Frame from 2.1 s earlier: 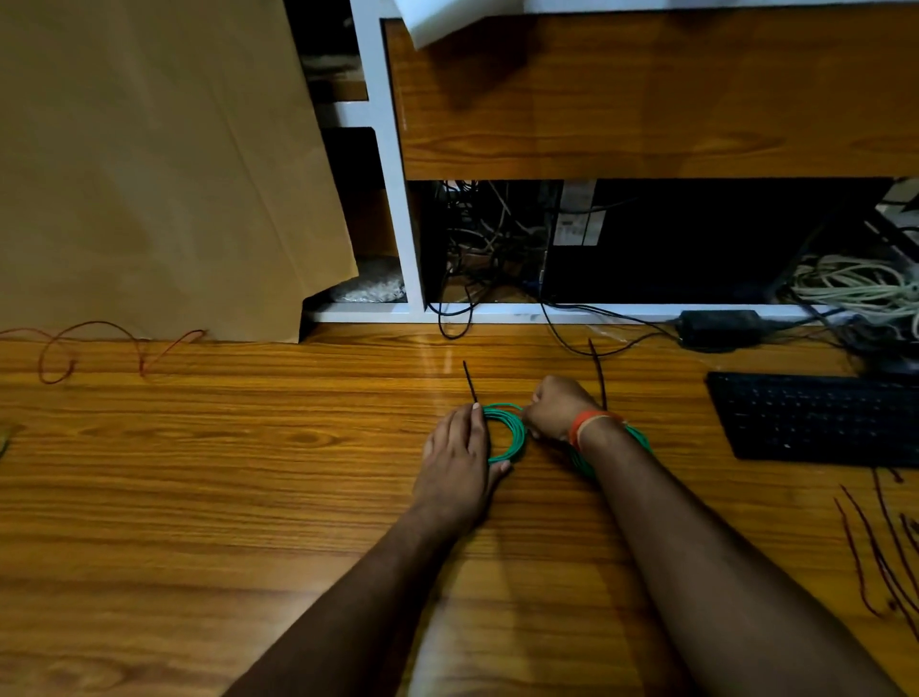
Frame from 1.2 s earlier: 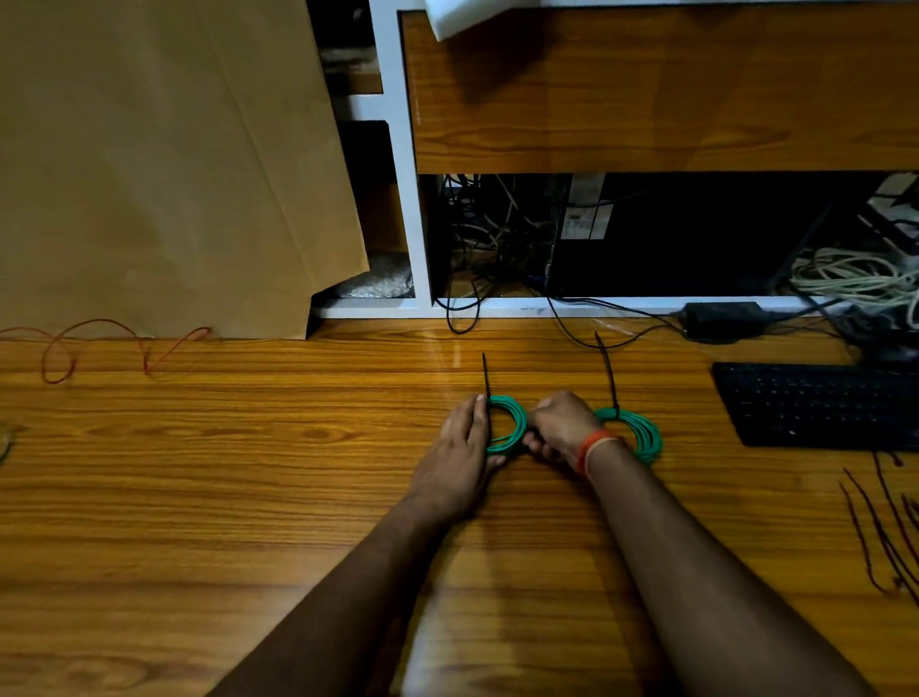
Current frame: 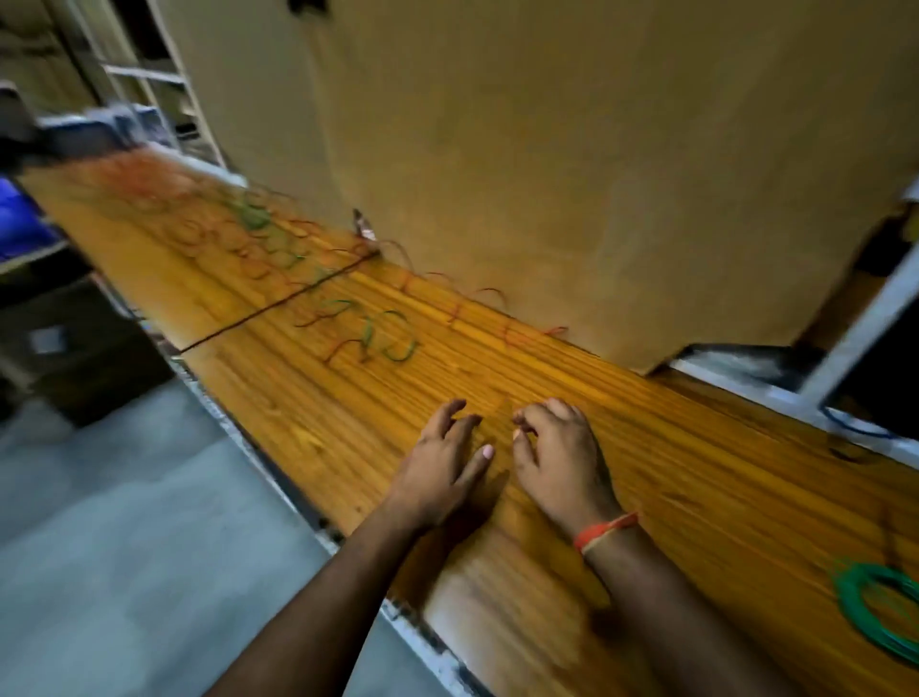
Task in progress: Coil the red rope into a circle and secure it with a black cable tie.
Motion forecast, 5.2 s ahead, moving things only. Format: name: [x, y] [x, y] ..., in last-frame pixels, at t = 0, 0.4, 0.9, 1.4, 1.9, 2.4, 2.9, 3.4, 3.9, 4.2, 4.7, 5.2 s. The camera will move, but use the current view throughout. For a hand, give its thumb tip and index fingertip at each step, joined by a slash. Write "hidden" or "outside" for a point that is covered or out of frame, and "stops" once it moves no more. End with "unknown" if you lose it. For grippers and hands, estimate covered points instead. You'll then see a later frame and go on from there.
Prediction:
red rope: [299, 305] [299, 305] [299, 305] [299, 305] [287, 284] [304, 314] [317, 324] [301, 370] [309, 473] [282, 509] [340, 435] [323, 384]
left hand: [485, 446]/[472, 420] [287, 397]/[294, 385] [255, 333]/[264, 326] [257, 281]/[262, 269] [187, 289]/[203, 287] [182, 239]/[178, 216] [210, 261]/[211, 267] [171, 316]/[188, 324] [135, 367]/[156, 366] [132, 397]/[145, 385] [119, 355]/[116, 364] [107, 292]/[95, 289]
right hand: [514, 433]/[510, 421] [321, 375]/[336, 355] [301, 347]/[294, 353] [285, 319]/[300, 304] [226, 273]/[227, 292] [213, 281]/[206, 289] [213, 281]/[203, 285] [206, 302]/[198, 343] [146, 384]/[134, 409] [86, 425]/[66, 454] [161, 420]/[166, 397] [166, 419]/[166, 413]

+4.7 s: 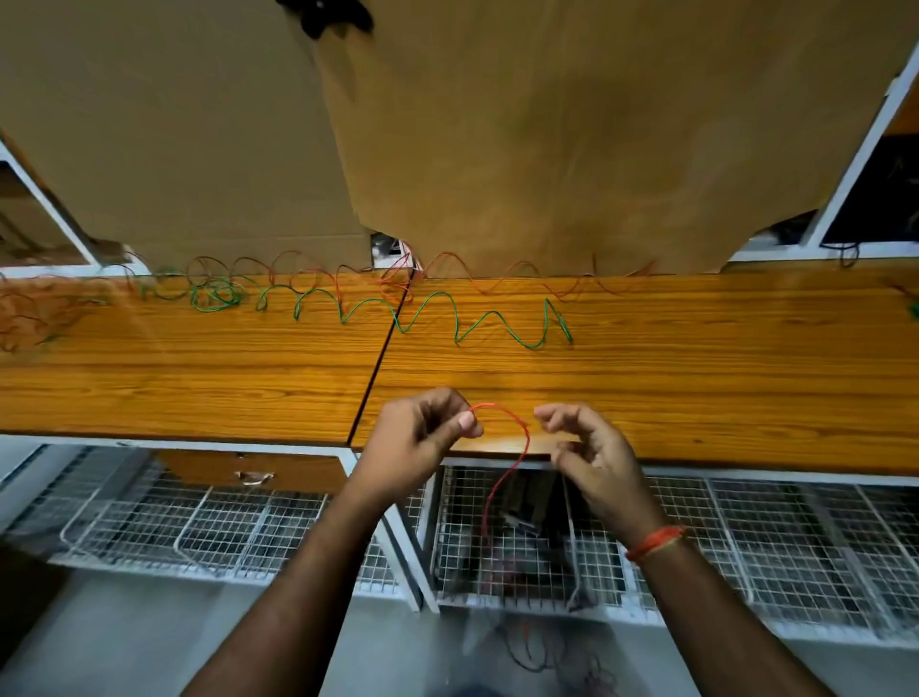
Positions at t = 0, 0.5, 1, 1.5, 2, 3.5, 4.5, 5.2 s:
red rope: [517, 446] [444, 417] [458, 447] [473, 468] [477, 477] [432, 485] [472, 484] [419, 437]
left hand: [469, 416]/[471, 428] [356, 375]/[362, 371] [435, 425]/[441, 436] [436, 434]/[452, 464] [440, 450]/[450, 470] [397, 413]/[418, 419] [437, 441]/[454, 480] [371, 412]/[370, 417]
right hand: [551, 455]/[540, 431] [496, 475]/[493, 469] [463, 417]/[455, 406] [461, 430]/[470, 452] [473, 444]/[484, 463] [460, 497]/[451, 492] [465, 443]/[473, 473] [545, 492]/[544, 485]

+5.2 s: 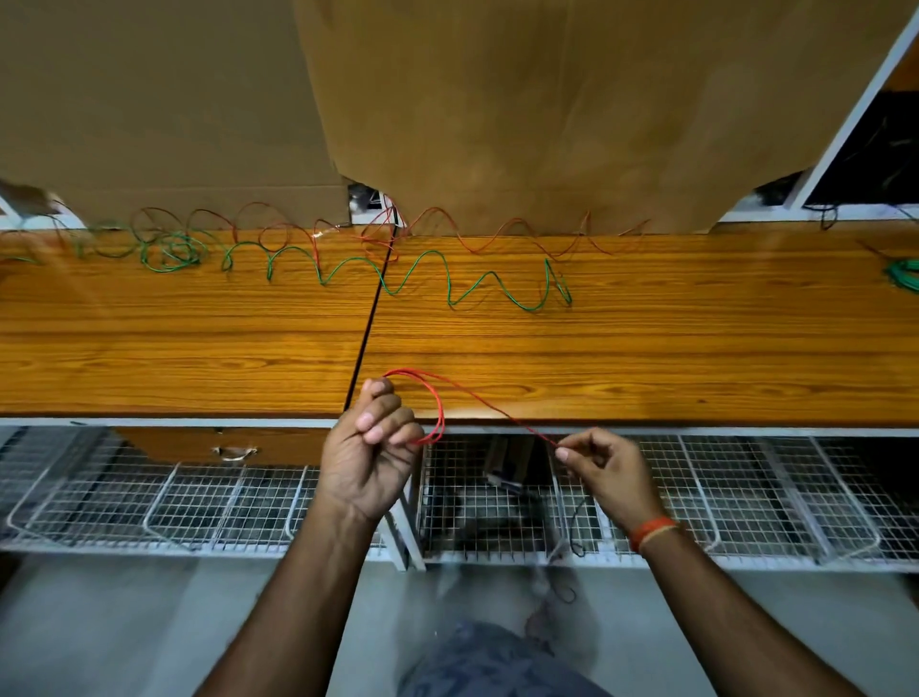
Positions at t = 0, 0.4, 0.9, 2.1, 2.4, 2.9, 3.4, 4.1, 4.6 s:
red rope: [419, 405] [429, 427] [472, 439] [491, 439] [487, 432] [458, 439] [422, 436] [454, 448] [438, 434]
left hand: [380, 382]/[383, 388] [412, 389]/[435, 406] [445, 405]/[461, 441] [463, 421]/[483, 444] [460, 410]/[472, 422] [421, 409]/[423, 419] [413, 404]/[433, 414] [431, 410]/[430, 450] [408, 396]/[417, 434]
right hand: [558, 457]/[558, 451] [495, 442]/[494, 451] [477, 393]/[471, 393] [507, 383]/[506, 427] [506, 383]/[507, 426] [522, 448]/[522, 447] [482, 471]/[483, 474] [527, 486]/[535, 500] [554, 390]/[535, 401]

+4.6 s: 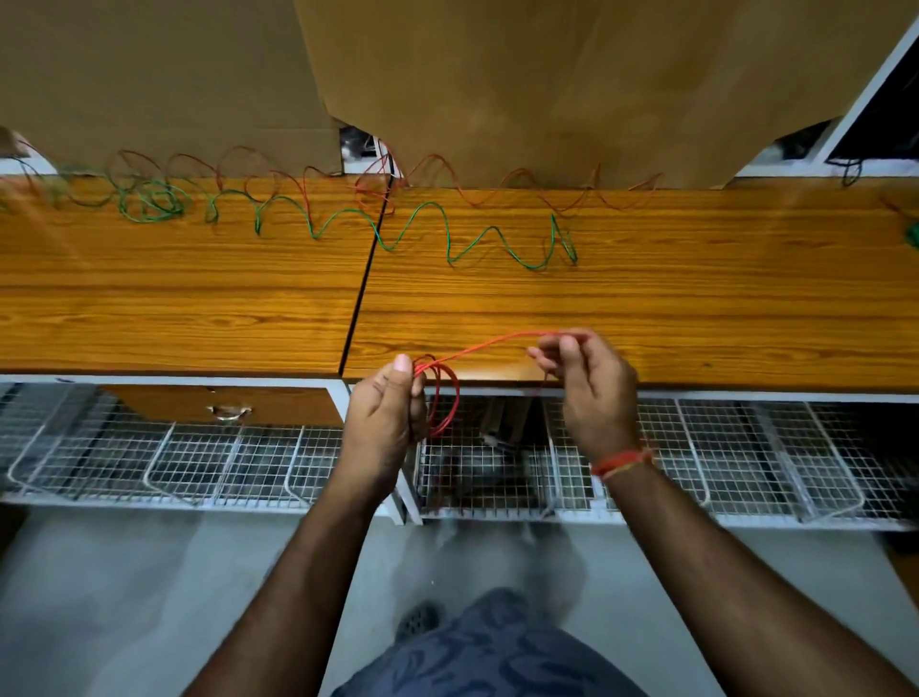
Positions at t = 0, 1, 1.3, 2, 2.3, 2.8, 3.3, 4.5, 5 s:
red rope: [437, 395] [462, 418] [430, 394] [455, 420] [470, 429] [484, 410] [470, 411] [410, 381] [408, 387]
left hand: [405, 356]/[414, 395] [431, 378]/[447, 398] [403, 365]/[420, 380] [449, 388]/[461, 421] [451, 388]/[461, 422] [460, 385]/[477, 409] [429, 372]/[437, 391] [394, 345]/[412, 382] [384, 341]/[389, 380]
right hand: [558, 351]/[538, 362] [538, 433]/[537, 449] [497, 462]/[521, 476] [474, 414]/[473, 414] [478, 398]/[475, 387] [513, 353]/[503, 402] [505, 386]/[501, 417] [430, 353]/[423, 332] [421, 351]/[422, 379]

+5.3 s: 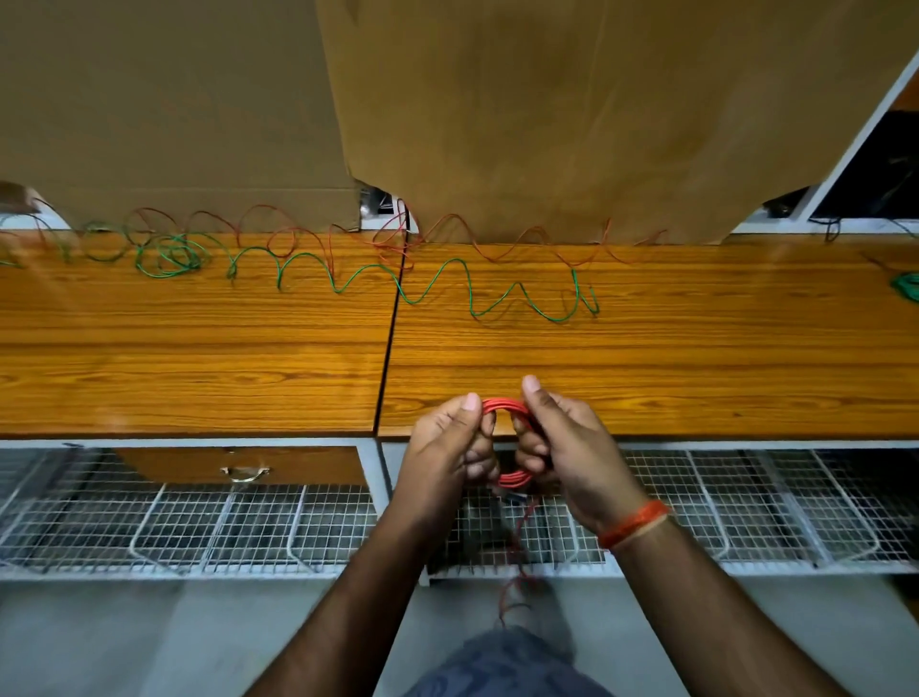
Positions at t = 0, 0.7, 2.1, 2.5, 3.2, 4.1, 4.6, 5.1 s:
red rope: [504, 440] [654, 435] [564, 426] [578, 437] [588, 438] [494, 415] [556, 421] [588, 436]
left hand: [481, 395]/[493, 431] [628, 403]/[648, 434] [537, 393]/[566, 435] [550, 399]/[564, 438] [578, 418]/[602, 446] [462, 387]/[487, 402] [537, 402]/[555, 444] [564, 401]/[574, 440]
right hand: [530, 379]/[523, 423] [658, 370]/[680, 411] [571, 395]/[564, 387] [589, 379]/[568, 424] [609, 364]/[586, 430] [597, 485]/[590, 485] [575, 408]/[578, 393] [605, 381]/[573, 408]

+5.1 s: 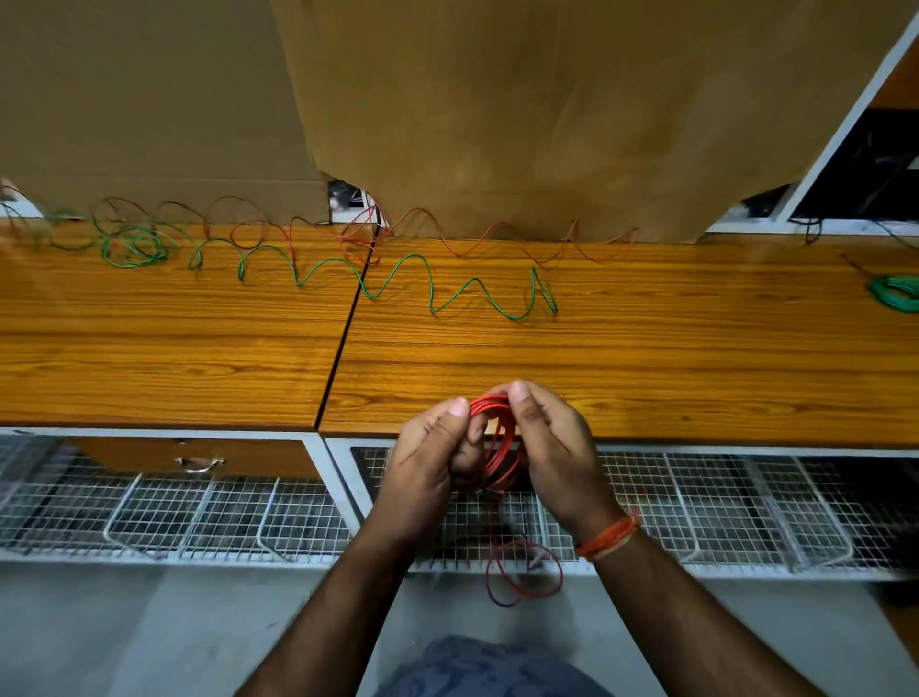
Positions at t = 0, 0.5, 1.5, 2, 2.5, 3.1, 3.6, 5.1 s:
red rope: [494, 438] [525, 446] [611, 469] [607, 495] [440, 422] [362, 405] [358, 434] [396, 443]
left hand: [468, 402]/[475, 442] [504, 424]/[525, 460] [595, 434]/[611, 478] [568, 445]/[587, 483] [398, 394]/[419, 415] [340, 375]/[363, 400] [340, 402]/[357, 447] [377, 394]/[372, 425]
right hand: [514, 383]/[490, 409] [559, 371]/[529, 439] [660, 403]/[642, 456] [633, 462]/[631, 478] [589, 488]/[583, 489] [415, 458]/[416, 465] [376, 400]/[378, 405] [421, 396]/[428, 431]

